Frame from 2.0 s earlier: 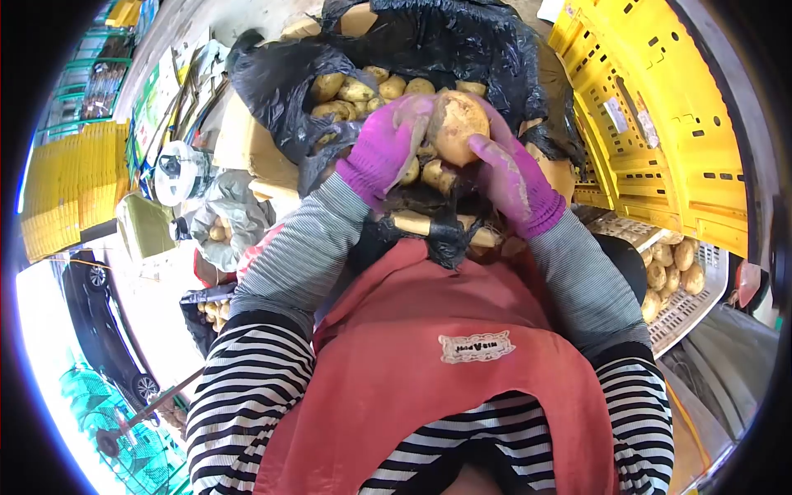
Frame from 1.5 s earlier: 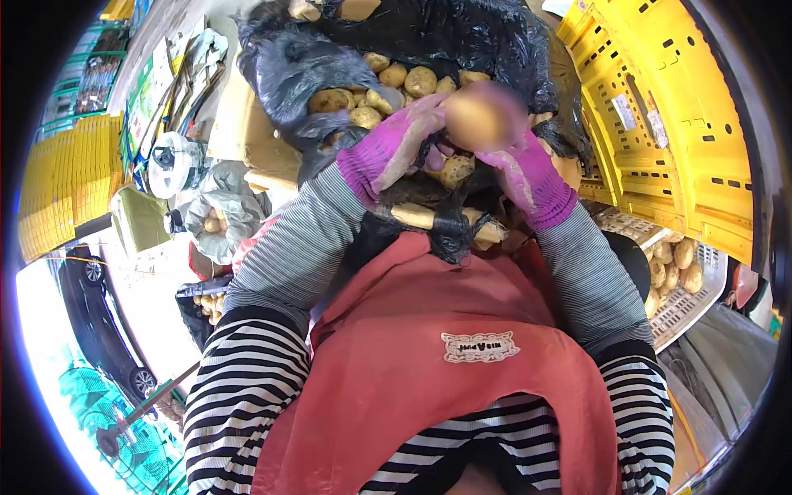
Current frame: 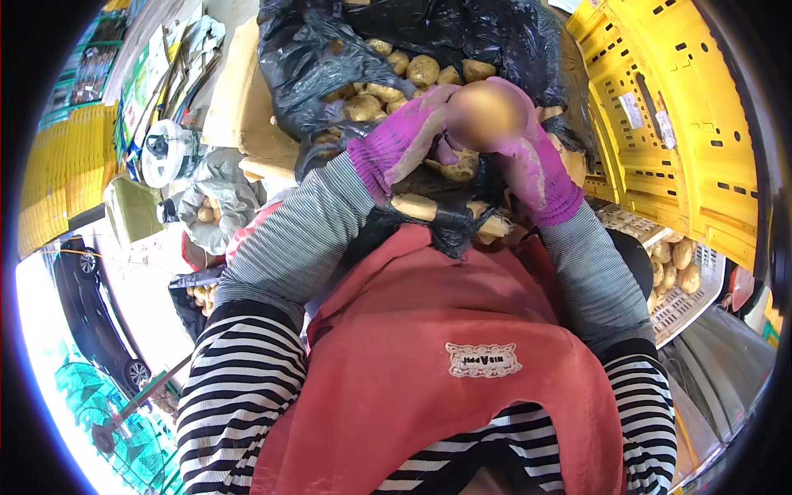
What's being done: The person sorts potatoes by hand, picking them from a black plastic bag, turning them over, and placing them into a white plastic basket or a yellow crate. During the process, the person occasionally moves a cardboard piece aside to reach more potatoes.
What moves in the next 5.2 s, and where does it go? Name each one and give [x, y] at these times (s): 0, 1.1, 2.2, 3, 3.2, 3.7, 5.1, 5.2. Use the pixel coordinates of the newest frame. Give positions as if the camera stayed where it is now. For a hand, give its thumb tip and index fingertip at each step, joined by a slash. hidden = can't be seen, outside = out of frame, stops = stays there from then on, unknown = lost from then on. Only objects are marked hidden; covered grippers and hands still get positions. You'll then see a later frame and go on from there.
large reddish potato: [484, 115] [494, 101] [494, 103] [491, 101] [493, 108] [489, 194] [466, 178] [461, 186]
round yellow potato: hidden hidden [343, 111] [386, 83] [397, 76] [467, 119] [469, 107] [464, 114]
left hand: [460, 117]/[469, 97] [472, 105]/[487, 81] [139, 170]/[147, 168] [357, 109]/[348, 94] [387, 66]/[392, 63] [436, 94]/[446, 78] [446, 106]/[444, 75] [468, 119]/[458, 78]
right hand: [500, 144]/[490, 83] [518, 136]/[517, 66] [530, 110]/[501, 80] [532, 88]/[497, 72] [525, 90]/[489, 82] [501, 127]/[454, 126] [472, 130]/[475, 90] [465, 145]/[483, 91]

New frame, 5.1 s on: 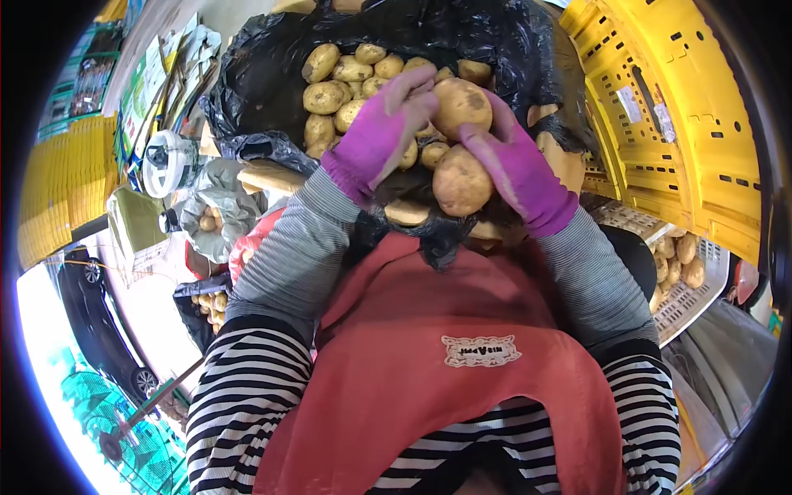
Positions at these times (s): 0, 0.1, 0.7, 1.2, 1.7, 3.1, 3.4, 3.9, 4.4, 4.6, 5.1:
large reddish potato: [462, 181] [456, 190] [469, 198] hidden hidden hidden hidden hidden hidden hidden hidden
large potato with dark spots: [324, 98] [324, 98] [324, 98] [324, 98] hidden [337, 93] [375, 84] [485, 93] [509, 76] [658, 167] [647, 299]
large oval speckled potato: [321, 62] [321, 62] [321, 62] [321, 62] [321, 62] [321, 62] [321, 62] [342, 59] [353, 57] [382, 54] [405, 102]
left hand: [438, 109]/[435, 77] [460, 121]/[450, 80] [419, 120]/[440, 78] [426, 99]/[426, 66] [268, 128]/[312, 88] [334, 109]/[342, 79] [378, 79]/[382, 73] [366, 89]/[353, 58] [369, 59]/[366, 58] [364, 26]/[404, 32] [385, 75]/[434, 75]
right hand: [465, 132]/[467, 91] [459, 148]/[475, 92] [468, 138]/[457, 98] unknown

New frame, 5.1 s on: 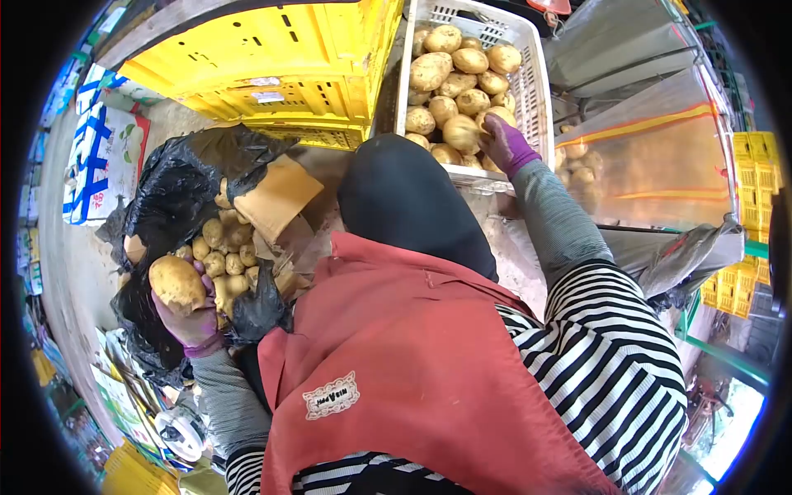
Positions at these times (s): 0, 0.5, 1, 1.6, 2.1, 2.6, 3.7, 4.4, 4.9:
oblong yellow potato: [225, 332] [225, 332] [225, 332] [225, 332] [225, 332] [225, 332] [225, 332] [225, 332] [198, 282]
black plastic bag: [204, 247] [204, 247] [204, 247] [204, 247] [204, 247] [204, 247] [214, 280] [209, 271] [209, 271]
left hand: [154, 288]/[170, 258] [166, 281]/[179, 253] [163, 286]/[169, 261] [175, 285]/[165, 265] [183, 277]/[162, 260] [167, 279]/[169, 263] [238, 390]/[237, 380] [199, 317]/[194, 313] [189, 303]/[192, 288]
right hand: [476, 126]/[475, 117] [190, 266]/[177, 240] [190, 243]/[191, 243] [194, 258]/[174, 233] [190, 225]/[191, 261] [195, 213]/[190, 254] [274, 353]/[262, 358] [173, 237]/[173, 236] [193, 243]/[191, 236]

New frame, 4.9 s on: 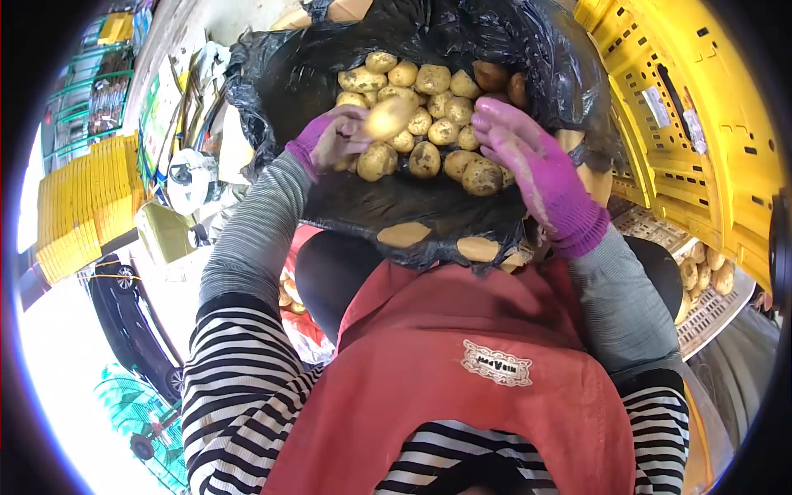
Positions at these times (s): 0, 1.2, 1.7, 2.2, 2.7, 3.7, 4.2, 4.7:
oblong yellow potato: [389, 118] [504, 134] [490, 172] [474, 170] [246, 308] hidden hidden hidden
large dirt-patched potato: [377, 161] [377, 161] [377, 161] [377, 161] [380, 159] [386, 157] [465, 152] [461, 161]
left hand: [360, 129]/[375, 116] [486, 170]/[483, 84] [446, 160]/[478, 171] [452, 167]/[465, 125] [237, 317]/[234, 299] [391, 162]/[388, 139] [457, 173]/[447, 96] [435, 159]/[425, 104]
right hand: [493, 132]/[482, 107] [515, 139]/[522, 97] [494, 178]/[502, 124] [517, 145]/[501, 124] [517, 146]/[503, 118] [495, 136]/[482, 116] [499, 135]/[463, 134] [502, 154]/[468, 129]

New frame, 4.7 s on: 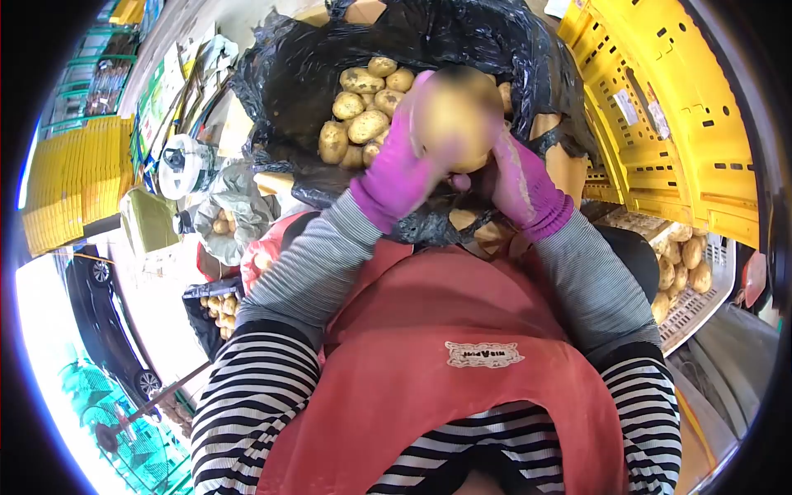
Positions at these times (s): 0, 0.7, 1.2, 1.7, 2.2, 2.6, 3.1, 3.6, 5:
large dirt-patched potato: [457, 121] [468, 134] [454, 109] [461, 133] [449, 121] [450, 124] [454, 119] [474, 136] [494, 122]
large long pale potato: [368, 126] [368, 126] [368, 126] [368, 126] [368, 126] [368, 126] [368, 126] hidden [430, 129]
left hand: [436, 119]/[430, 79] [430, 105]/[469, 113] [439, 115]/[434, 66] [448, 123]/[443, 91] [415, 102]/[430, 87] [426, 108]/[425, 87] [436, 124]/[421, 78] [413, 69]/[424, 69] [420, 104]/[416, 88]
right hand: [491, 118]/[462, 107] [489, 120]/[486, 101] [482, 128]/[477, 98] [492, 120]/[495, 93] [482, 126]/[484, 97] [471, 146]/[487, 94] [495, 151]/[484, 91] [516, 111]/[464, 112] [516, 126]/[492, 99]

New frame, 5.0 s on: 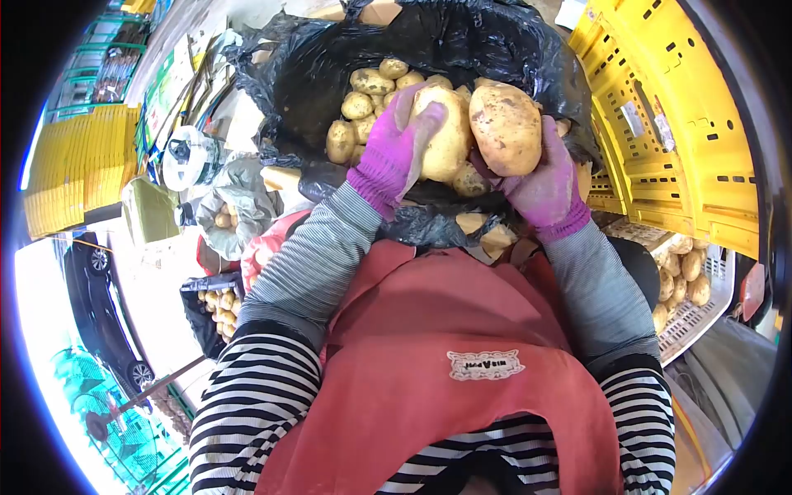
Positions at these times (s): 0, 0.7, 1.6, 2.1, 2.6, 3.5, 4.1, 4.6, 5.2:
large dirt-patched potato: [505, 127] [517, 129] [682, 215] [665, 359] [666, 330] hidden hidden hidden hidden
large long pale potato: [442, 131] [453, 111] [640, 172] [659, 332] [653, 311] hidden hidden hidden hidden
mud-streaked potato: [420, 162] [420, 162] [420, 162] [420, 162] [420, 162] [420, 162] [424, 166] [453, 122] [471, 145]
left hand: [435, 105]/[430, 90] [416, 72]/[453, 72] [662, 148]/[638, 110] [605, 156]/[589, 125] [432, 127]/[425, 119] [377, 110]/[373, 103] [440, 155]/[428, 149] [427, 94]/[434, 86] [441, 118]/[443, 94]
right hand: [529, 131]/[505, 104] [525, 132]/[513, 102] [709, 227]/[698, 181] [675, 368]/[672, 348] [659, 315]/[661, 304] [640, 280]/[647, 265] [682, 242]/[685, 219] [488, 118]/[465, 104] [495, 133]/[478, 126]

